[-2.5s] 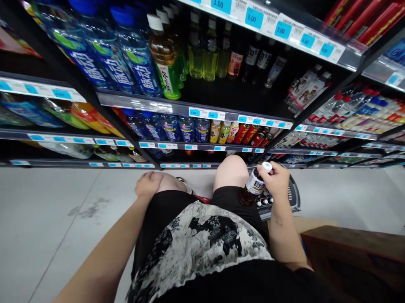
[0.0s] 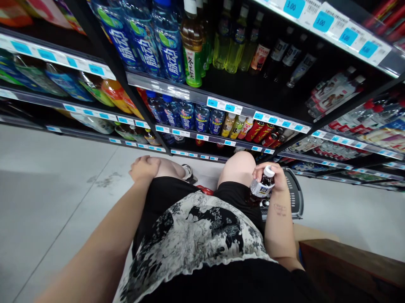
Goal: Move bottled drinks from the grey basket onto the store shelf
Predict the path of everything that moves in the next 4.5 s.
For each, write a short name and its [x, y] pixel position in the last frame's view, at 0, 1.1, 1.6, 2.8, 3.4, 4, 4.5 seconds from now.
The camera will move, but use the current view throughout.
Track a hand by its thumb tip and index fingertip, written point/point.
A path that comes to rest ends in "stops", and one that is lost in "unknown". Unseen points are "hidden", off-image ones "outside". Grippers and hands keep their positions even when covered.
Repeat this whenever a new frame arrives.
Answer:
dark tea bottle with white cap and white label: [261, 187] [263, 189] [262, 187] [259, 186] [260, 186] [219, 187] [235, 160]
left hand: [158, 159]/[149, 156] [163, 158]/[153, 156] [161, 161]/[151, 160] [167, 159]/[158, 157] [167, 159]/[158, 157] [180, 161]/[167, 154] [176, 157]/[168, 152]
right hand: [269, 167]/[255, 171] [277, 171]/[263, 177] [276, 168]/[261, 173] [268, 165]/[253, 168] [271, 165]/[254, 167] [205, 192]/[207, 187] [237, 150]/[239, 151]

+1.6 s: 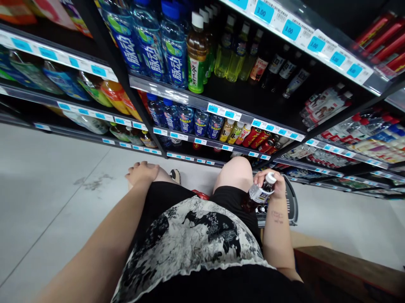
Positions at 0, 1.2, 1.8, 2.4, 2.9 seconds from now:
dark tea bottle with white cap and white label: [259, 193] [256, 191] [257, 191] [216, 192] [233, 165]
left hand: [157, 164]/[146, 163] [163, 162]/[154, 160] [163, 163]/[154, 160] [177, 165]/[164, 158] [173, 160]/[165, 155]
right hand: [273, 174]/[259, 179] [265, 171]/[250, 174] [269, 171]/[252, 172] [202, 196]/[204, 192] [235, 155]/[237, 157]

